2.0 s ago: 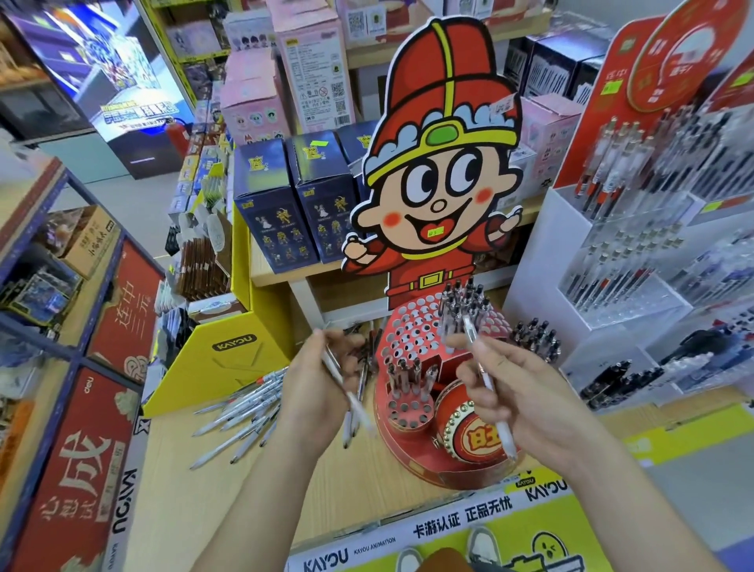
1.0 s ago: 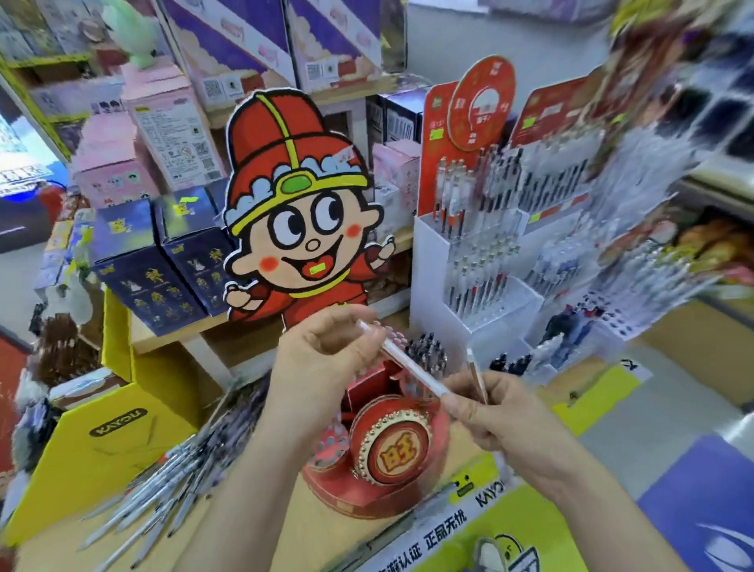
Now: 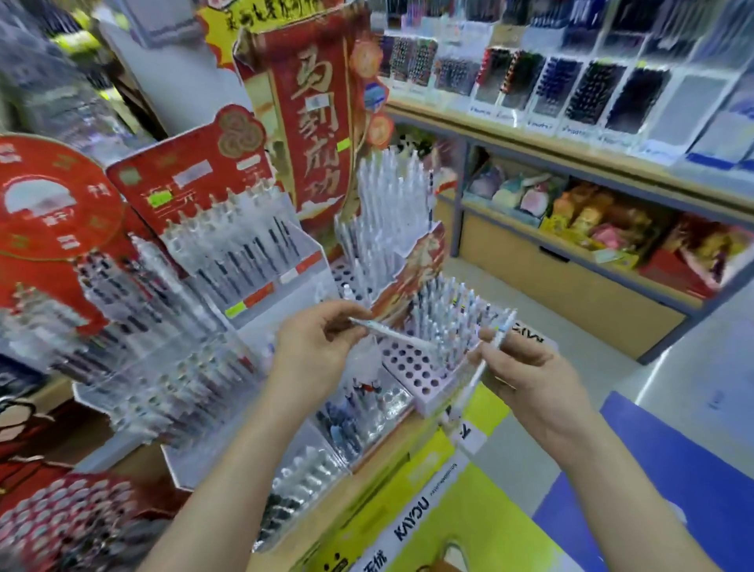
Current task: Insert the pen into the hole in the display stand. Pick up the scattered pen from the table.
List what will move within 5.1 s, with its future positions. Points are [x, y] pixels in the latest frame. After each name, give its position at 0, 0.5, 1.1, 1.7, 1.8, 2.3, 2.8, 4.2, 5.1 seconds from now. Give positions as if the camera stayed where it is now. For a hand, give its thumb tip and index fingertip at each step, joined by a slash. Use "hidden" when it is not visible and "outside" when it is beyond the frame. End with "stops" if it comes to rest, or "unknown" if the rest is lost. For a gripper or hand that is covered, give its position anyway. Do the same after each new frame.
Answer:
white gel pen: [395, 335] [416, 343] [433, 343] [442, 328] hidden hidden hidden hidden hidden
white gel pen: [481, 368] [487, 354] [494, 354] [522, 292] [510, 290] [479, 317] hidden hidden hidden
left hand: [361, 329]/[373, 319] [405, 326]/[408, 318] [433, 334]/[430, 329] [430, 315]/[435, 308] [450, 324]/[455, 312] [457, 336]/[465, 323] [481, 319]/[483, 309] outside outside
right hand: [481, 351]/[474, 340] [498, 344]/[489, 332] [508, 332]/[505, 322] [541, 275]/[552, 249] [522, 278]/[528, 255] [485, 314]/[479, 299] [476, 334]/[480, 320] outside outside

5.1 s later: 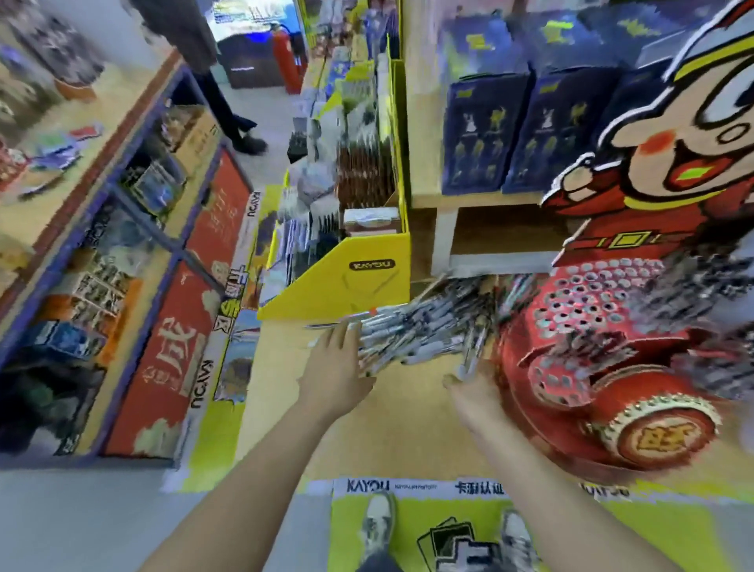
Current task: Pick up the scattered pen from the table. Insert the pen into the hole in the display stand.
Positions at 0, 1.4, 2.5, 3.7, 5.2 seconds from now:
bunch of gel pens: [475, 348] [434, 379] [412, 363] [731, 493] outside
white gel pen: hidden hidden hidden [638, 407] outside
left hand: [375, 374]/[355, 319] [366, 356]/[358, 352] [399, 384]/[401, 349] [617, 306]/[617, 305] outside
right hand: [443, 381]/[470, 372] [418, 376]/[420, 376] [396, 344]/[390, 348] [658, 440]/[652, 437] outside

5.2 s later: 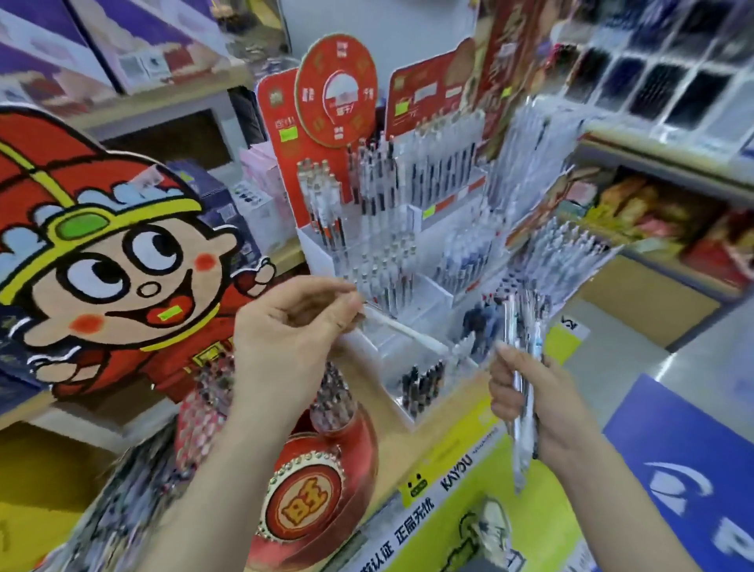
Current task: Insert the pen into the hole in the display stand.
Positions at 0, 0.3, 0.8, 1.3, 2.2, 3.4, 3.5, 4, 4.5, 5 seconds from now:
bunch of gel pens: [523, 383] [664, 305] [676, 286] [658, 273] [646, 251] [635, 202] [628, 204] [631, 199] [633, 200] [634, 206]
white gel pen: [406, 331] [549, 258] [561, 261] [555, 265] [560, 257] hidden hidden hidden hidden hidden
white gel pen: hidden hidden hidden hidden hidden [598, 201] [595, 208] [602, 199] [588, 222] [580, 220]
left hand: [359, 298]/[356, 290] [519, 238]/[521, 233] [553, 237]/[548, 236] [541, 255]/[546, 250] [554, 246]/[549, 249] [579, 186]/[586, 183] [580, 194]/[582, 186] [590, 184]/[583, 184] [585, 216]/[579, 216] [574, 215]/[569, 212]
right hand: [493, 351]/[503, 363] [630, 291]/[644, 294] [647, 280]/[655, 280] [633, 261]/[626, 261] [622, 239]/[617, 246] [612, 191]/[619, 194] [604, 192]/[615, 195] [609, 186]/[614, 194] [612, 187]/[612, 196] [611, 193]/[614, 199]

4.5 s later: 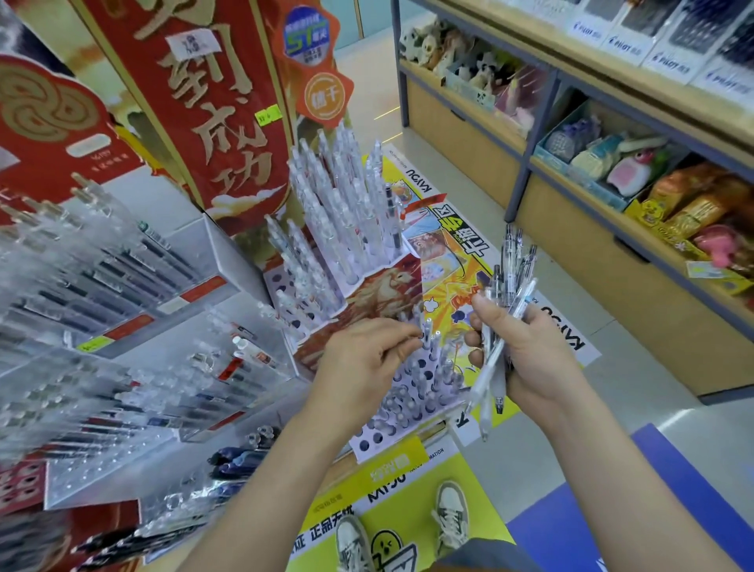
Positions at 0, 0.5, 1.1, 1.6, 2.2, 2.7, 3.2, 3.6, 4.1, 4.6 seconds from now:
bunch of gel pens: [501, 330] [503, 339] [503, 346] [511, 354] [507, 377] [499, 374] [537, 356] [546, 339] [531, 345] [523, 352]
white gel pen: hidden hidden hidden hidden hidden [495, 443] [444, 358] [424, 366] [425, 359] [436, 368]
white gel pen: hidden hidden hidden hidden hidden hidden hidden [520, 383] [493, 393] [496, 398]
left hand: [416, 341]/[418, 331] [411, 329]/[410, 320] [416, 341]/[408, 341] [426, 327]/[412, 324] [431, 336]/[421, 335] [481, 364]/[478, 309] [399, 312]/[396, 289] [401, 334]/[407, 320] [418, 349]/[421, 336] [427, 360]/[431, 356]
right hand: [470, 300]/[474, 311] [474, 305]/[476, 318] [472, 322]/[462, 328] [466, 324]/[477, 311] [487, 308]/[472, 327] [468, 314]/[451, 345] [507, 317]/[509, 320] [516, 323]/[513, 311] [502, 331]/[499, 326] [491, 335]/[488, 328]

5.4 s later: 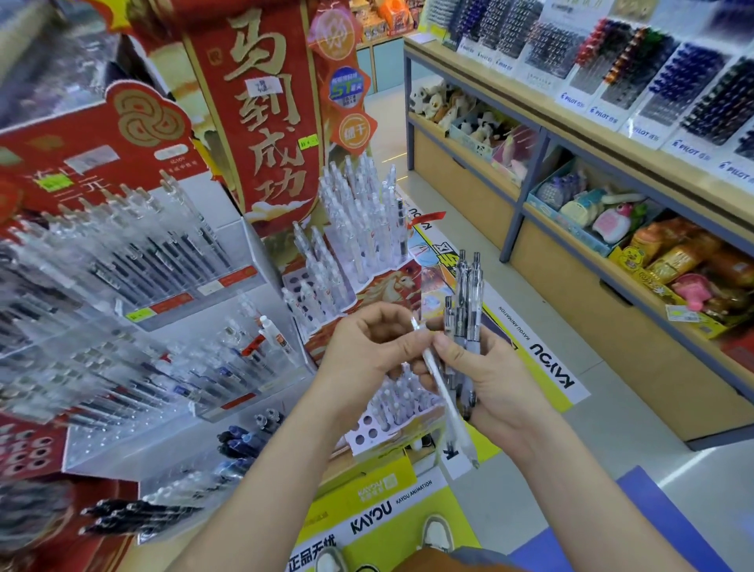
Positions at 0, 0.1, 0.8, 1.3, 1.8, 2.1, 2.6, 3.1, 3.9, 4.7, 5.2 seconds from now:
bunch of gel pens: [467, 330] [457, 332] [445, 404] [439, 442] [439, 431] [426, 431] [390, 429] [362, 412] [121, 428] outside outside
white gel pen: [444, 392] [419, 372] [339, 424] [350, 425] [362, 433] [358, 421] hidden hidden hidden hidden hidden
gray gel pen: hidden hidden hidden hidden hidden hidden hidden [343, 370] [6, 435] outside outside
left hand: [431, 338]/[418, 330] [403, 326]/[391, 315] [342, 407]/[341, 393] [352, 404]/[356, 389] [363, 418]/[374, 408] [369, 407]/[373, 401] [379, 391]/[385, 362] [348, 375]/[344, 357] outside outside outside
right hand: [432, 339]/[423, 328] [425, 334]/[418, 330] [413, 396]/[410, 388] [418, 430]/[452, 369] [413, 428]/[410, 420] [400, 424]/[397, 408] [368, 420]/[403, 342] [349, 410]/[340, 406] [104, 442]/[97, 478] outside outside

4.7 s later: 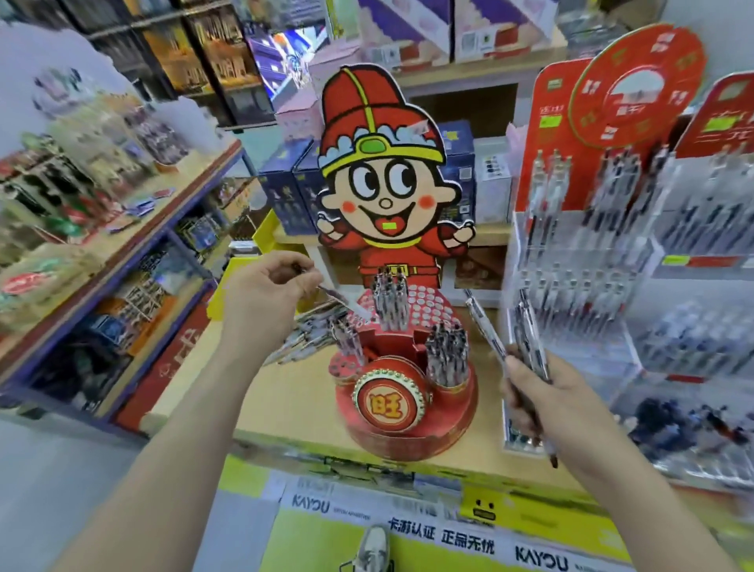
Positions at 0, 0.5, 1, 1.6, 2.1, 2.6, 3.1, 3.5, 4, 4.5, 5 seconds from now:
bunch of gel pens: [527, 363] [390, 333] [379, 330] [371, 329] [358, 329] [342, 334] [372, 336] [365, 336] [370, 348] [354, 337] [346, 340]
gray gel pen: [343, 301] [330, 331] [325, 331] [337, 337] [343, 338] hidden hidden hidden hidden hidden hidden
gray gel pen: [492, 339] [368, 312] [361, 312] [349, 311] [338, 313] [315, 311] [268, 294] [302, 328] [302, 328] [323, 337] [312, 328]
left hand: [320, 274]/[315, 268] [328, 323]/[324, 316] [325, 335]/[328, 327] [337, 344]/[337, 346] [338, 341]/[345, 335] [312, 284]/[330, 277] [270, 277]/[285, 281] [309, 320]/[317, 321] [309, 316]/[318, 316] [334, 345]/[333, 331] [319, 312]/[325, 305]
right hand: [503, 361]/[506, 374] [380, 334]/[370, 339] [370, 325]/[363, 330] [355, 322]/[359, 323] [346, 321]/[351, 320] [327, 329]/[318, 332] [369, 323]/[353, 311] [361, 321]/[354, 307] [357, 341]/[357, 341] [348, 335]/[345, 320] [338, 333]/[330, 322]

